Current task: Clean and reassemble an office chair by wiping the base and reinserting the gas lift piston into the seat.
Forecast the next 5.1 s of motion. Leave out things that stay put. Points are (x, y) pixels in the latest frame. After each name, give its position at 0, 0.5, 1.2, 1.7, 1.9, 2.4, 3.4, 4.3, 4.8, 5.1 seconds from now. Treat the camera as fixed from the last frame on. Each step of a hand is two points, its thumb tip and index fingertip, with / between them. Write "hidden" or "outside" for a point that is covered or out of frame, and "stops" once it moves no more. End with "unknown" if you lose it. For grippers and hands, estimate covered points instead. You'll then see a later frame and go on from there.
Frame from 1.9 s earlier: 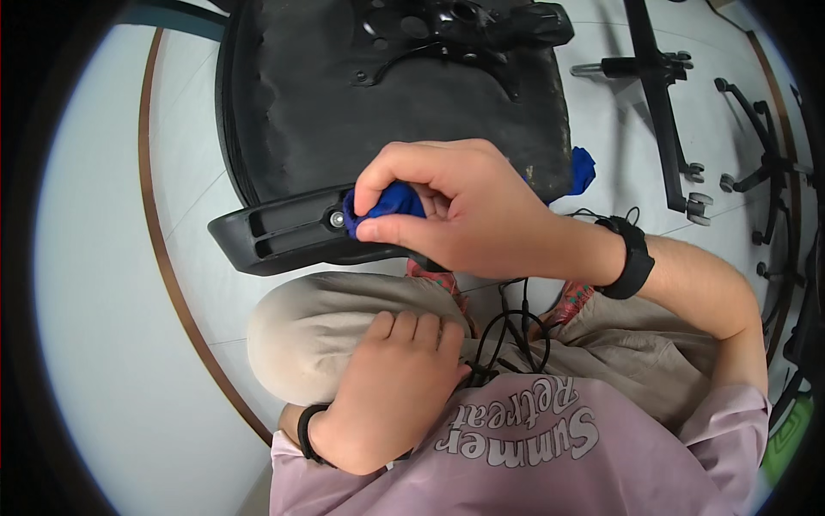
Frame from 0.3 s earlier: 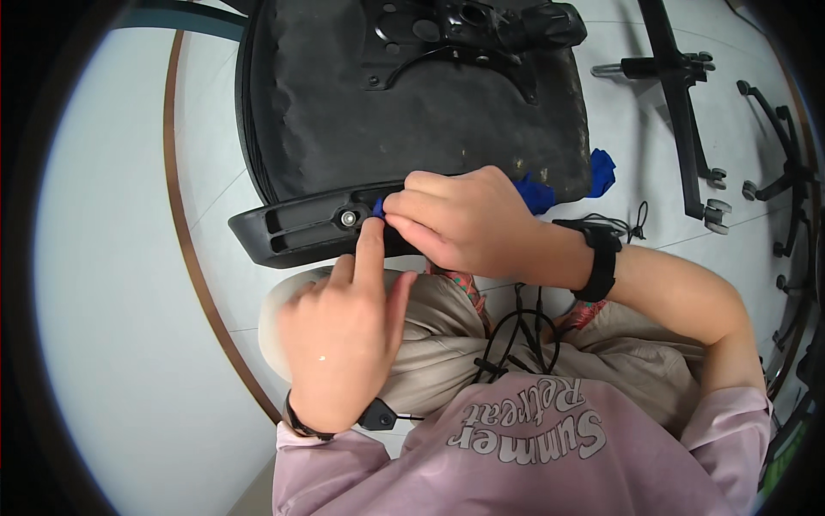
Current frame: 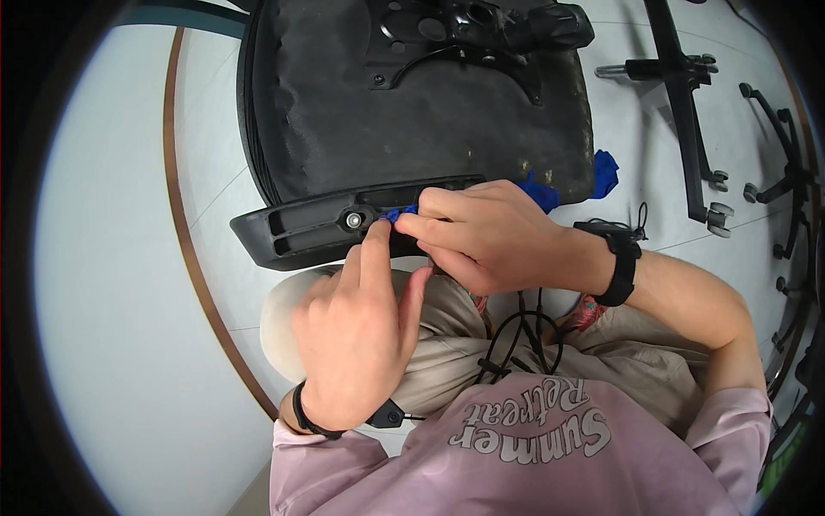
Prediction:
blue cleaning cloth: (402, 213) (413, 217) (407, 220) (399, 223) (439, 215) (455, 244) (541, 226) (462, 231) (475, 255) (462, 251)
left hand: (416, 278)/(380, 225) (427, 295)/(381, 221) (292, 240)/(245, 200) (285, 239)/(255, 196) (296, 238)/(261, 200) (315, 261)/(253, 201) (318, 257)/(249, 204) (307, 258)/(241, 202) (312, 261)/(245, 199) (312, 267)/(242, 204)
right hand: (431, 248)/(414, 229) (442, 229)/(436, 209) (440, 233)/(392, 232) (444, 253)/(404, 221) (482, 248)/(446, 209) (471, 285)/(435, 222) (563, 245)/(542, 222) (474, 242)/(460, 209) (518, 277)/(489, 268) (514, 274)/(484, 263)

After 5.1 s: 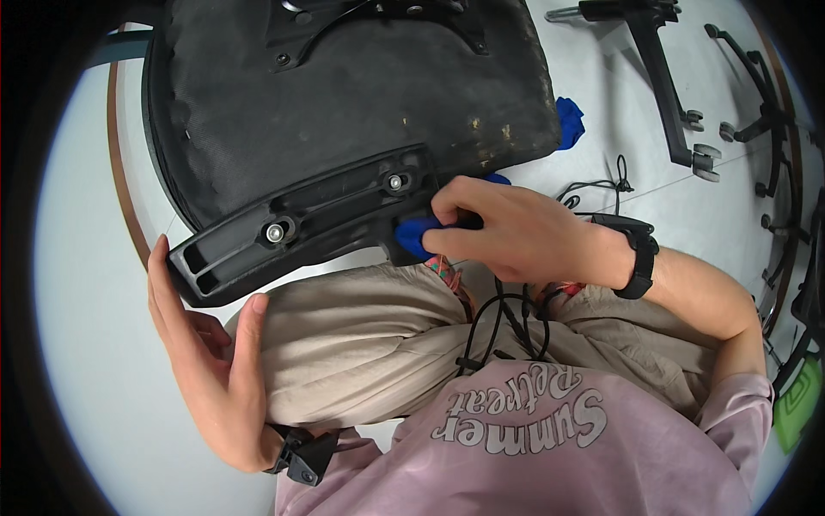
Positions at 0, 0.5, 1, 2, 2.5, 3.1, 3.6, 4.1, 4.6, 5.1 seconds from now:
blue cleaning cloth: (416, 235) (390, 230) (421, 222) (416, 222) (424, 214) (413, 241) (423, 224) (504, 166) (403, 154) (217, 248)
left hand: (249, 292)/(162, 242) (257, 298)/(162, 243) (258, 297)/(162, 239) (254, 290)/(160, 238) (261, 296)/(163, 235) (250, 290)/(164, 241) (245, 291)/(158, 239) (267, 282)/(171, 229) (260, 289)/(164, 240) (266, 290)/(164, 246)
right hand: (482, 250)/(443, 246) (429, 236)/(409, 224) (466, 236)/(424, 217) (449, 251)/(418, 221) (473, 237)/(461, 206) (419, 264)/(415, 243) (461, 260)/(421, 221) (537, 195)/(547, 197) (444, 152)/(418, 135) (257, 254)/(247, 245)

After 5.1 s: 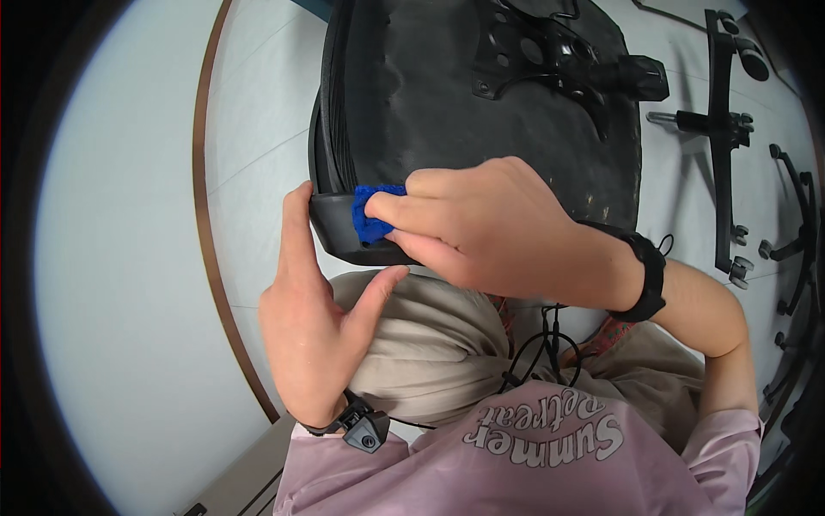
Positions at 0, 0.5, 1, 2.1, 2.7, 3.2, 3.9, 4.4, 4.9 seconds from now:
blue cleaning cloth: (374, 214) (437, 200) (427, 221) (522, 192) (373, 203) (350, 214) (369, 200) (359, 197) (400, 199)
left hand: (393, 270)/(303, 186) (388, 263)/(296, 186) (386, 266)/(299, 190) (386, 268)/(296, 190) (385, 271)/(295, 181) (344, 229)/(303, 194) (348, 208)/(326, 198) (354, 209)/(338, 207) (360, 195)/(338, 213)
right hand: (413, 236)/(406, 225) (445, 253)/(444, 211) (430, 284)/(417, 218) (505, 197)/(487, 171) (386, 227)/(389, 197) (379, 225)/(393, 215) (390, 234)/(390, 217) (396, 223)/(403, 209) (450, 219)/(459, 216)

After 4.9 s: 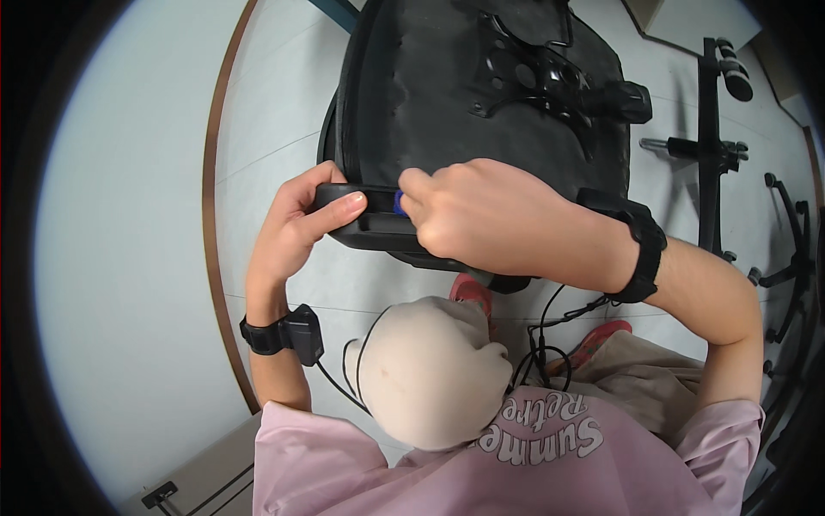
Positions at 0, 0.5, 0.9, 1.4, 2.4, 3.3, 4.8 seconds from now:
blue cleaning cloth: (400, 203) (555, 216) (470, 183) (350, 191) (390, 118) (340, 179) (367, 204)
left hand: (364, 195)/(342, 211) (361, 205)/(356, 178) (348, 246)/(328, 168) (340, 248)/(342, 172) (354, 193)/(344, 188) (412, 296)/(342, 192) (446, 276)/(357, 188)
right hand: (444, 225)/(452, 223) (558, 169)/(564, 162) (485, 162)/(478, 141) (334, 169)/(332, 154) (375, 35)/(407, 61) (359, 212)/(369, 200) (336, 255)/(399, 231)

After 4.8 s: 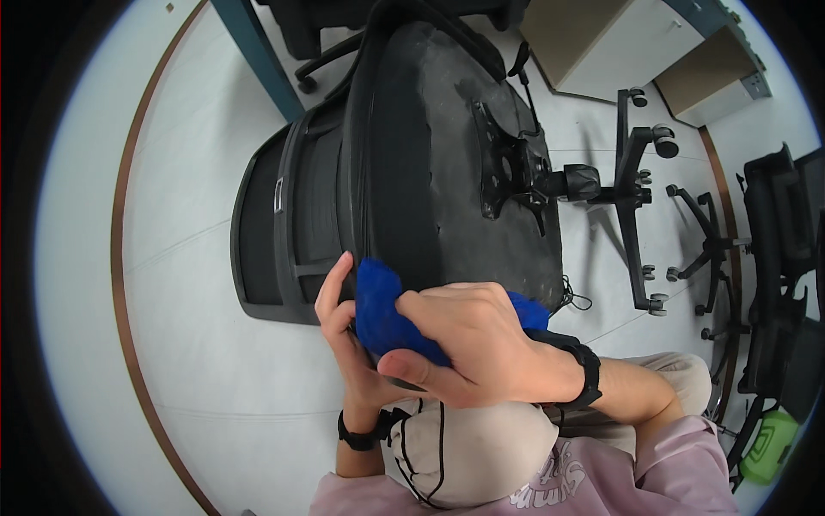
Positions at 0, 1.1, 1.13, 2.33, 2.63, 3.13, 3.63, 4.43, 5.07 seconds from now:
blue cleaning cloth: (393, 316) (459, 291) (461, 291) (462, 307) (362, 291) (450, 301) (461, 309) (487, 315) (508, 287)
left hand: (456, 365)/(354, 294) (452, 387)/(352, 305) (452, 386)/(352, 305) (443, 371)/(344, 305) (387, 309)/(340, 275) (391, 310)/(348, 278) (379, 314)/(339, 284) (348, 305)/(315, 273) (349, 313)/(313, 279)
right hand: (376, 374)/(428, 338) (478, 355)/(473, 292) (484, 351)/(476, 292) (507, 360)/(481, 330) (357, 391)/(340, 364) (329, 341)/(329, 287) (323, 351)/(328, 319) (429, 398)/(433, 335) (497, 334)/(516, 298)

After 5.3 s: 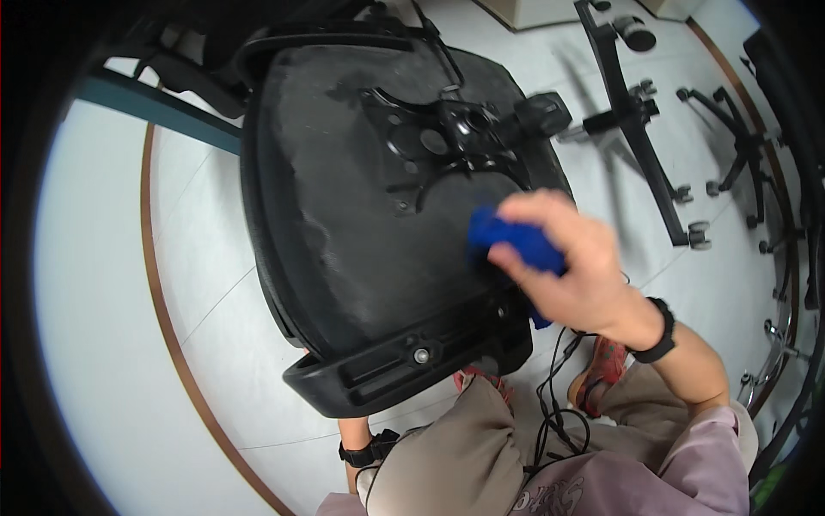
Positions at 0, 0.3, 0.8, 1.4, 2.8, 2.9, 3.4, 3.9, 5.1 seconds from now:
blue cleaning cloth: (518, 245) (439, 89) (418, 162) (383, 253) (326, 222) (293, 165) (400, 152) (448, 205) (551, 204)
left hand: (364, 343)/(325, 320) (377, 342)/(338, 319) (384, 351)/(342, 327) (383, 339)/(348, 318) (381, 345)/(352, 324) (378, 350)/(350, 328) (377, 351)/(352, 330) (367, 351)/(341, 327) (344, 333)/(318, 303)
right hand: (494, 251)/(503, 212) outside (301, 90)/(322, 60) (392, 276)/(350, 246) (350, 237)/(324, 193) (311, 173)/(309, 133) (318, 64)/(348, 61) (358, 254)/(395, 237) (538, 207)/(561, 186)

